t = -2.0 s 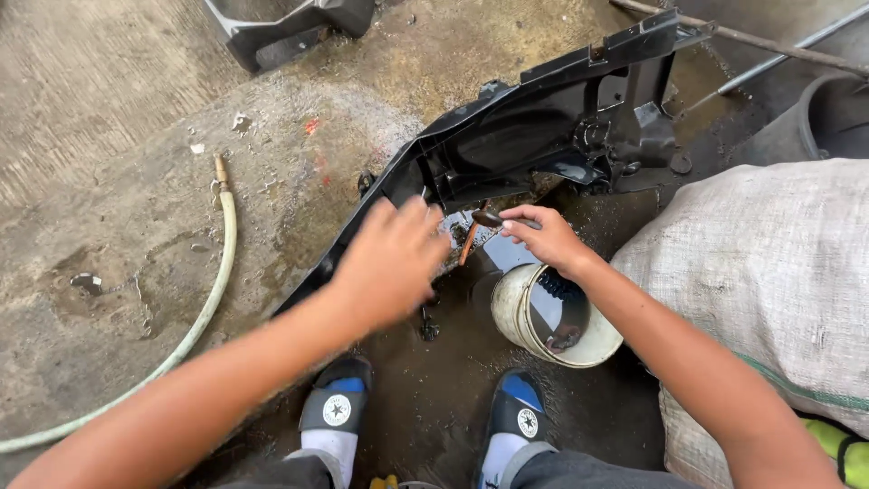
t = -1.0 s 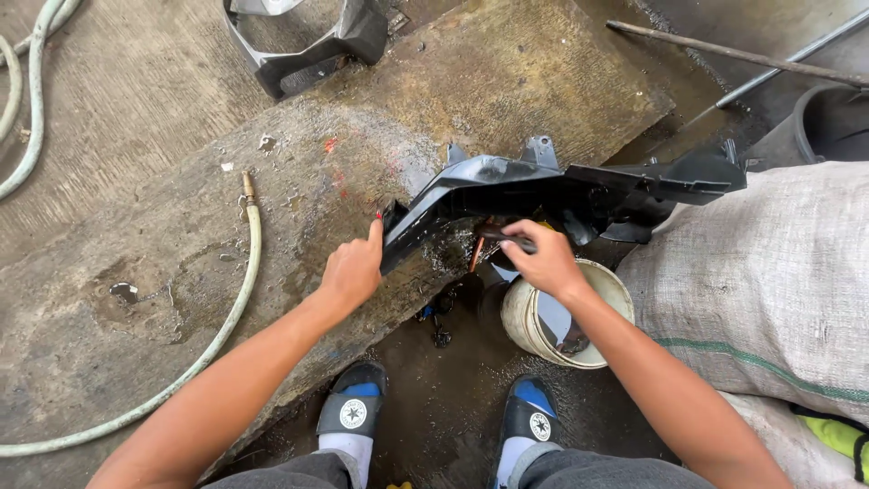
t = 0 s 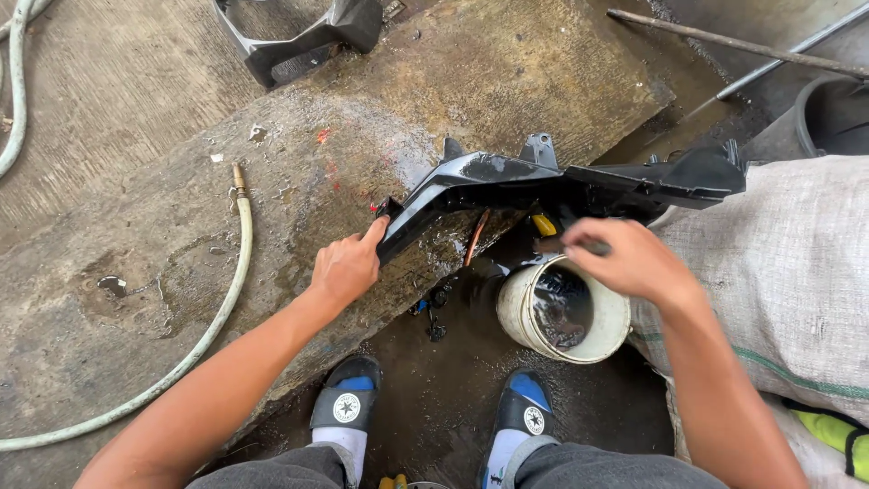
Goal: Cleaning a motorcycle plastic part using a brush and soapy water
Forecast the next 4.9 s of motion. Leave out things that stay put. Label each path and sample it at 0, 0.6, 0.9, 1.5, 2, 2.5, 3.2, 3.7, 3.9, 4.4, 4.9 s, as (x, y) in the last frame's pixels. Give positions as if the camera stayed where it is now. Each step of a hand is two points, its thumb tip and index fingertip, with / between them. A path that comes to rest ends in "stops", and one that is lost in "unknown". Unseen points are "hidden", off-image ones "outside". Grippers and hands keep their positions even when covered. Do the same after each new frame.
dark-handled paintbrush: (570, 246) (474, 223) (472, 218) (489, 213) (480, 229) (466, 227) (444, 251) (444, 255) (409, 282) (438, 247) (429, 259)
right hand: (570, 255)/(564, 248) (468, 229)/(466, 217) (464, 220)/(465, 207) (480, 214)/(479, 206) (474, 233)/(477, 224) (466, 238)/(471, 223) (443, 258)/(445, 242) (438, 260)/(439, 246) (414, 288)/(411, 273) (431, 249)/(430, 235) (428, 262)/(430, 252)

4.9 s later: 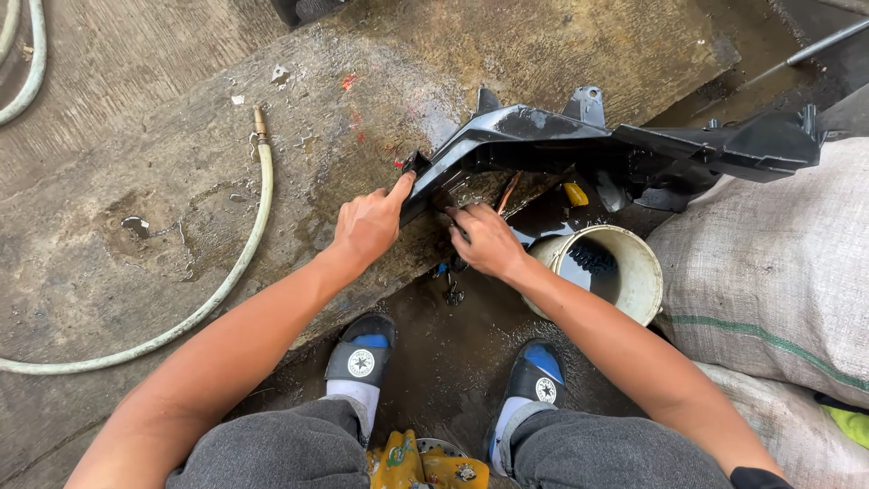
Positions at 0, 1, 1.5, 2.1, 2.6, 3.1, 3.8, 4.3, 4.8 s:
dark-handled paintbrush: (454, 221) (521, 171) (496, 213) (453, 230) stops
orange toothbrush: (508, 193) (508, 193) (508, 193) (508, 193) (534, 188) (526, 156) (570, 148) (547, 147) (575, 144)
right hand: (453, 224)/(455, 213) (510, 170)/(508, 173) (487, 214)/(487, 200) (481, 208)/(502, 201) (503, 219)/(506, 218) (495, 200)/(488, 188) (513, 208)/(504, 193) (511, 195)/(503, 182) (511, 182)/(497, 177)

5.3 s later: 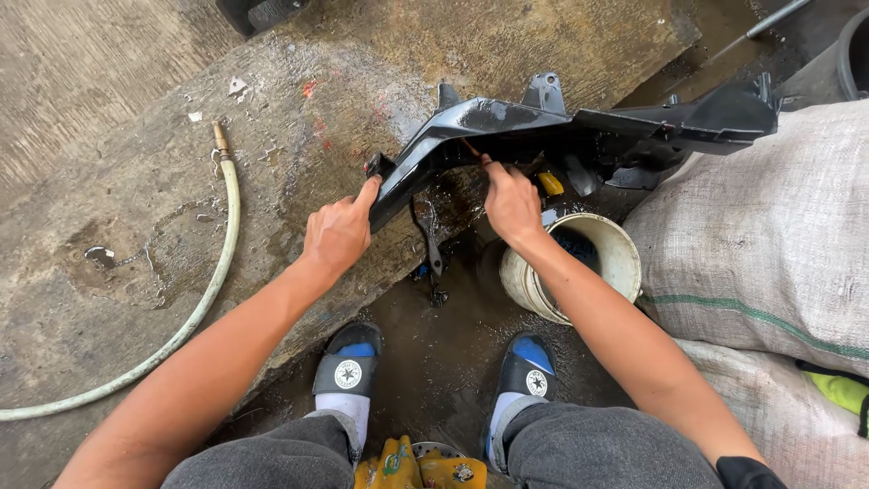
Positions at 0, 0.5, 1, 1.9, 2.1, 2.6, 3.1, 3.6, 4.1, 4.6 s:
orange toothbrush: (475, 152) (480, 154) (463, 167) (463, 166) (484, 147) (469, 200) (455, 183) (467, 184) (465, 191) (466, 211)
right hand: (501, 176)/(482, 163) (492, 174)/(478, 167) (470, 173)/(463, 164) (473, 182)/(465, 173) (497, 171)/(486, 166) (487, 229)/(477, 210) (462, 201)/(458, 192) (473, 200)/(468, 191) (471, 208)/(466, 201) (480, 233)/(471, 223)

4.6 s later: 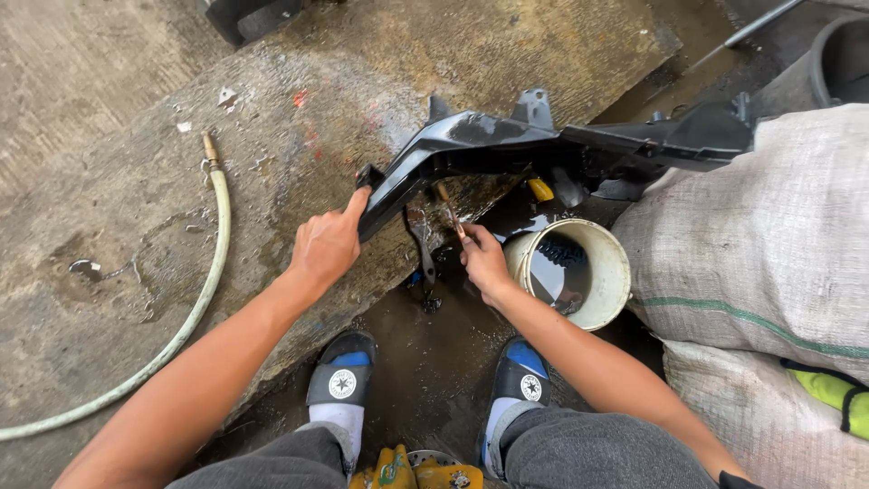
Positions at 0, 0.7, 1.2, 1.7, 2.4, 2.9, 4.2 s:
black plastic motorcycle fender: (500, 143) (468, 147) (464, 147) (462, 145) (445, 156) (452, 155) (440, 156)
orange toothbrush: (454, 216) (479, 199) (476, 198) (482, 200) (501, 198) (465, 206) (506, 203)
left hand: (345, 229)/(364, 194) (325, 245)/(342, 206) (320, 244)/(338, 206) (316, 240)/(333, 205) (293, 214)/(300, 189) (307, 188)/(307, 161) (288, 199)/(285, 183)
right hand: (468, 237)/(459, 228) (477, 220)/(477, 206) (473, 222)/(471, 215) (485, 226)/(482, 224) (534, 197)/(535, 200) (495, 211)/(494, 210) (536, 214)/(537, 213)

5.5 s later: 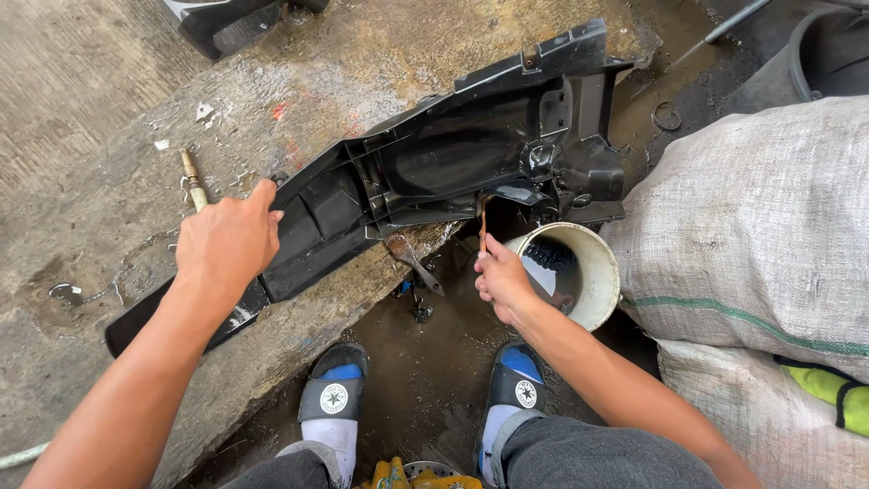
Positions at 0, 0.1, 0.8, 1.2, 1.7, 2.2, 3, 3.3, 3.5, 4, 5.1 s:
orange toothbrush: (483, 232) (484, 232) (437, 216) (439, 133) (431, 127) (423, 131) (417, 132) (428, 134) (384, 158) (396, 150) (509, 125)
left hand: (268, 218)/(259, 211) (266, 217)/(260, 210) (277, 223)/(272, 213) (277, 222)/(273, 210) (282, 218)/(277, 205) (281, 226)/(278, 210) (289, 222)/(284, 206) (288, 220)/(287, 200) (293, 220)/(287, 198) (297, 221)/(294, 196) (301, 218)/(297, 195)
right hand: (482, 254)/(490, 236) (480, 257)/(490, 239) (482, 250)/(458, 220) (487, 138)/(462, 134) (456, 125)/(435, 123) (448, 135)/(428, 130) (447, 130)/(434, 129) (468, 140)/(444, 132) (432, 160)/(412, 157) (448, 140)/(421, 136) (534, 164)/(524, 153)

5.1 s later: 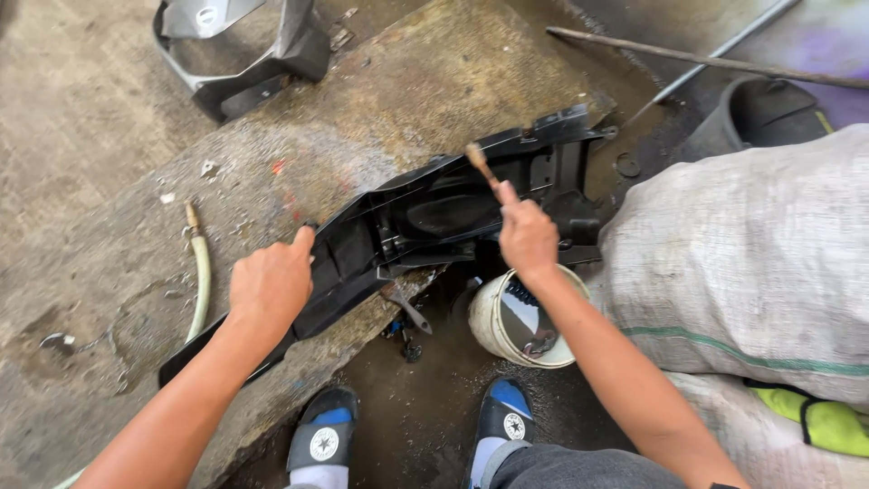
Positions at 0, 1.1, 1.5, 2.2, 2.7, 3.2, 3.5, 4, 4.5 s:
black plastic motorcycle fender: (424, 217) (423, 215) (426, 215) (357, 183) (291, 180) (311, 121) (363, 97) (379, 160) (308, 165)
orange toothbrush: (490, 177) (545, 155) (633, 168) (594, 173) (506, 231) (505, 265) (585, 272) (537, 326) (439, 235)
left hand: (303, 263)/(299, 242) (299, 260)/(294, 240) (303, 259)/(292, 252) (222, 236)/(198, 200) (418, 251)/(377, 245) (381, 256)/(360, 221) (327, 240)/(319, 193) (294, 241)/(300, 193) (228, 236)/(223, 185)
right hand: (514, 209)/(505, 200) (560, 188)/(560, 165) (600, 197)/(613, 205) (564, 221)/(581, 216) (473, 275)/(491, 270) (483, 303)/(497, 311) (587, 300)/(582, 313) (562, 323)/(565, 322) (442, 271)/(443, 259)

